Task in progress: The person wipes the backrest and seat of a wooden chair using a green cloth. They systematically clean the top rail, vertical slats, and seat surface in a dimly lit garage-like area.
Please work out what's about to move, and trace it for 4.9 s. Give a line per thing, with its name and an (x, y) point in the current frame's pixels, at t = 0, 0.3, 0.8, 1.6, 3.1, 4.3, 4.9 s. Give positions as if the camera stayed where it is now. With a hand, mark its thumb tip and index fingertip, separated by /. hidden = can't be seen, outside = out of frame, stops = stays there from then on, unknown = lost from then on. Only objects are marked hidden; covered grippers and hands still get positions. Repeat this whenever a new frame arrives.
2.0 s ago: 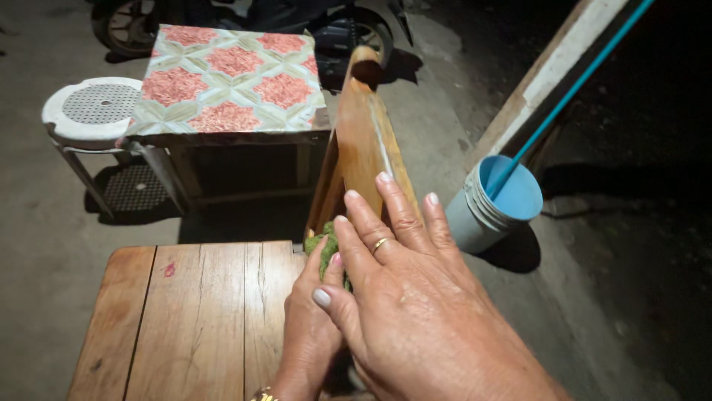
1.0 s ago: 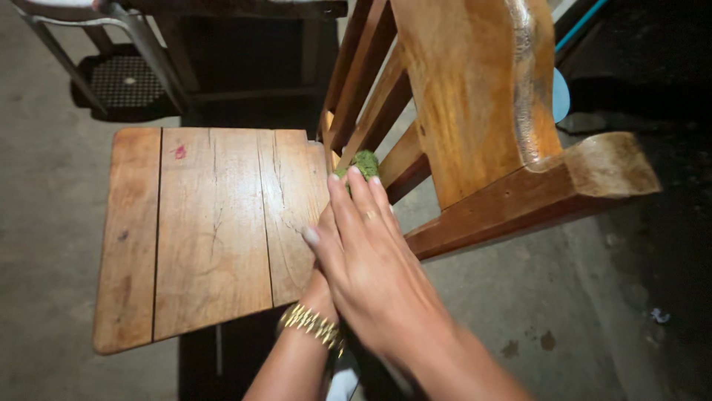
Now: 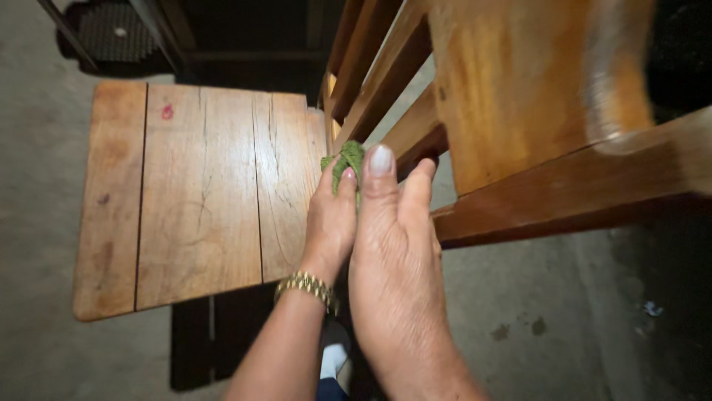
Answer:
green cloth: (347, 164) (361, 141) (329, 179) (308, 183) (346, 187) (304, 233) (315, 212)
left hand: (350, 168)/(343, 155) (364, 159)/(360, 144) (332, 174)/(332, 166) (309, 184)/(307, 178) (338, 197)/(343, 184) (343, 237)/(340, 208) (334, 238)/(344, 209)
right hand: (386, 151)/(428, 169) (370, 152)/(422, 172) (330, 190)/(380, 190) (312, 189)/(358, 194) (336, 191)/(361, 193) (281, 240)/(308, 168) (287, 231)/(318, 164)

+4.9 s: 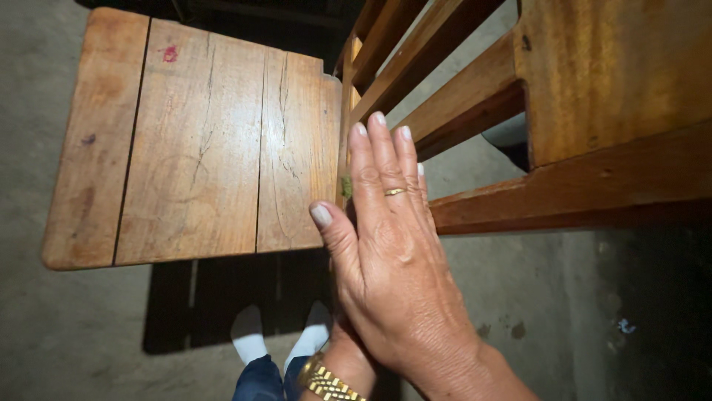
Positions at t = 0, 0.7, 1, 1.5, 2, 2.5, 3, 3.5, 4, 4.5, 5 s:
green cloth: (346, 188) (402, 113) (352, 142) (367, 131) (367, 129) (382, 80) (384, 122) (366, 130) (366, 92) (426, 90) (442, 84)
left hand: (366, 220)/(379, 188) (344, 149)/(361, 129) (344, 138)/(373, 122) (373, 144)/(380, 135) (361, 143)/(378, 121) (362, 98)/(391, 89) (351, 78)/(382, 80) (356, 55)/(382, 79) (368, 54)/(351, 33) (418, 78)/(439, 87) (431, 116)/(440, 117)
right hand: (322, 207)/(366, 131) (336, 186)/(382, 118) (334, 184)/(381, 118) (349, 166)/(383, 130) (351, 160)/(388, 124) (369, 113)/(396, 74) (367, 111)/(396, 52) (382, 104)/(374, 94) (429, 71)/(460, 25) (427, 34)/(461, 7) (420, 59)/(442, 35)

